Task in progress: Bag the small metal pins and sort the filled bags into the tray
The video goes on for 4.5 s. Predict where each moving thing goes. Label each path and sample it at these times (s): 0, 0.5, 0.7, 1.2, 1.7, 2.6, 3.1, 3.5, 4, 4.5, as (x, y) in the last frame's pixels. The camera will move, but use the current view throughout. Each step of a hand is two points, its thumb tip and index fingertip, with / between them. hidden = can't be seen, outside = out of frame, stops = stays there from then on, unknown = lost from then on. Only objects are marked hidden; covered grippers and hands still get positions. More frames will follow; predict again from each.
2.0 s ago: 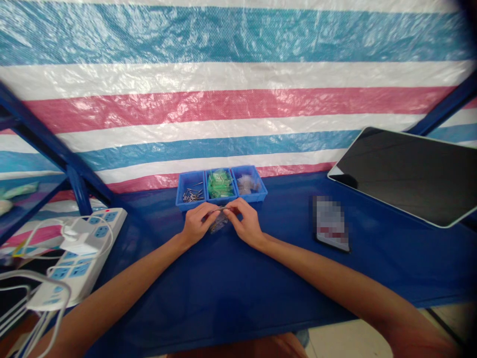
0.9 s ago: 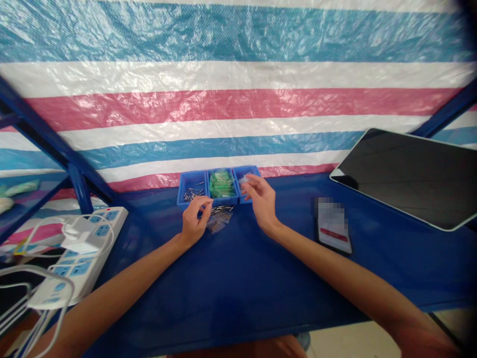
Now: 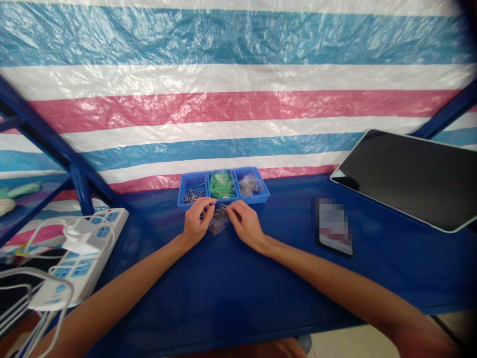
left hand: (213, 208)/(217, 202) (221, 216)/(222, 213) (218, 214)/(219, 213) (219, 215)/(220, 213) (215, 213)/(217, 205) (217, 213)/(220, 209) (213, 211)/(215, 206) (210, 213)/(217, 210) (218, 213)/(218, 208) (215, 213)/(220, 208)
right hand: (230, 210)/(225, 213) (230, 211)/(224, 211) (227, 215)/(222, 212) (226, 216)/(223, 215) (225, 215)/(225, 216) (229, 215)/(224, 208) (230, 216)/(224, 212) (227, 217)/(225, 215) (231, 212)/(230, 204) (230, 213)/(226, 212)

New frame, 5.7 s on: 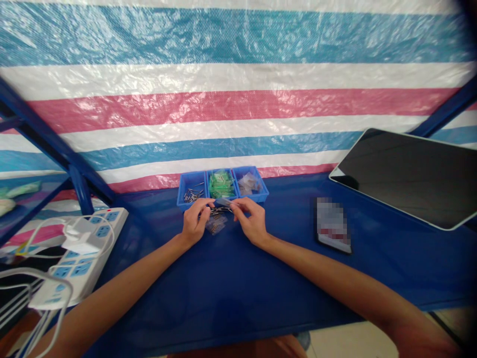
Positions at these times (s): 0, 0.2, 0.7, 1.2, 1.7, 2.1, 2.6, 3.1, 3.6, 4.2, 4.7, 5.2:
small clear plastic bag: (223, 203) (240, 185) (249, 183) (249, 183) (249, 183) hidden hidden hidden hidden hidden hidden hidden
left hand: (208, 210)/(215, 201) (207, 209)/(215, 203) (209, 209)/(216, 205) (211, 209)/(217, 206) (212, 206)/(216, 201) (216, 208)/(220, 202) (216, 208)/(221, 204) (218, 209)/(220, 209) (220, 212)/(220, 210) stops
right hand: (234, 205)/(232, 205) (243, 192)/(242, 194) (237, 196)/(236, 194) (237, 212)/(238, 212) (230, 211)/(231, 212) (230, 211)/(226, 213) (231, 207)/(228, 209) (228, 210)/(225, 209) (230, 208)/(228, 216) (228, 211)/(226, 215) (227, 212)/(225, 212) (228, 212)/(227, 216)

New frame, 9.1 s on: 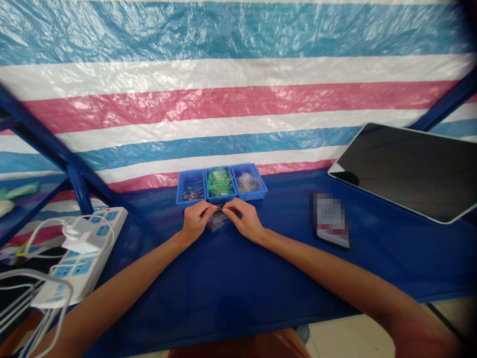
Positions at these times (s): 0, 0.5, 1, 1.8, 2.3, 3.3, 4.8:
left hand: (214, 208)/(215, 212) (215, 207)/(214, 211) (218, 211)/(215, 218) (215, 209)/(216, 209) (213, 209)/(213, 217) (215, 209)/(215, 219) (216, 211)/(212, 224)

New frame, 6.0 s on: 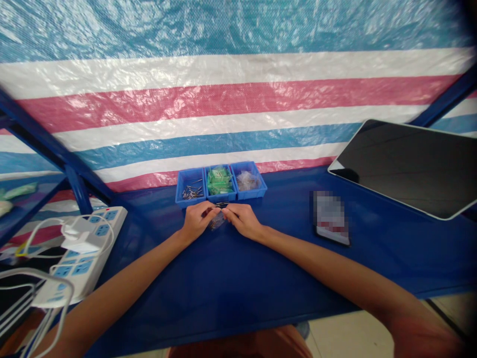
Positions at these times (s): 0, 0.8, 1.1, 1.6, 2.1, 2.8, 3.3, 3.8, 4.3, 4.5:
right hand: (224, 211)/(228, 222) (224, 212)/(227, 224) (224, 211)/(226, 222) (224, 211)/(226, 221) (225, 209)/(228, 220) (225, 210)/(227, 221) (225, 211)/(228, 222) (225, 210)/(227, 221) (225, 209)/(227, 220) (227, 208)/(224, 212)

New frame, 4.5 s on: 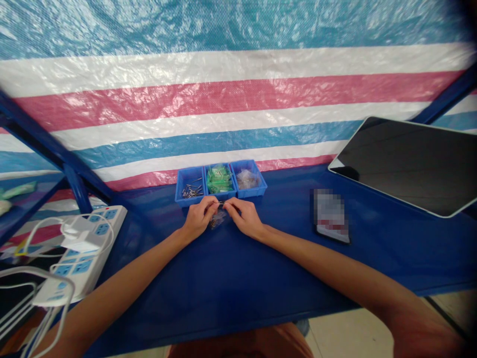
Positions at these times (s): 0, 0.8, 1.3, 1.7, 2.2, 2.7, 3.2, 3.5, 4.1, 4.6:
small metal pin: (221, 204) (221, 202) (208, 195) (194, 188) hidden hidden hidden hidden hidden hidden
small clear plastic bag: hidden hidden (217, 219) (217, 219) (217, 219) (217, 219) (216, 217) (217, 216) (223, 203) (221, 204)
left hand: (216, 206)/(218, 206) (217, 206)/(218, 203) (208, 200)/(208, 197) (194, 189)/(193, 188) (203, 197)/(206, 193) (204, 199)/(211, 198) (205, 201)/(212, 199) (205, 200)/(212, 199) (215, 203)/(216, 195) (217, 206)/(217, 205)
right hand: (227, 207)/(223, 211) (228, 205)/(224, 207) (228, 204)/(224, 199) (229, 204)/(223, 200) (222, 212)/(219, 210) (218, 223)/(214, 216) (218, 219)/(216, 216) (220, 216)/(219, 217) (229, 201)/(225, 202) (227, 203)/(223, 201)

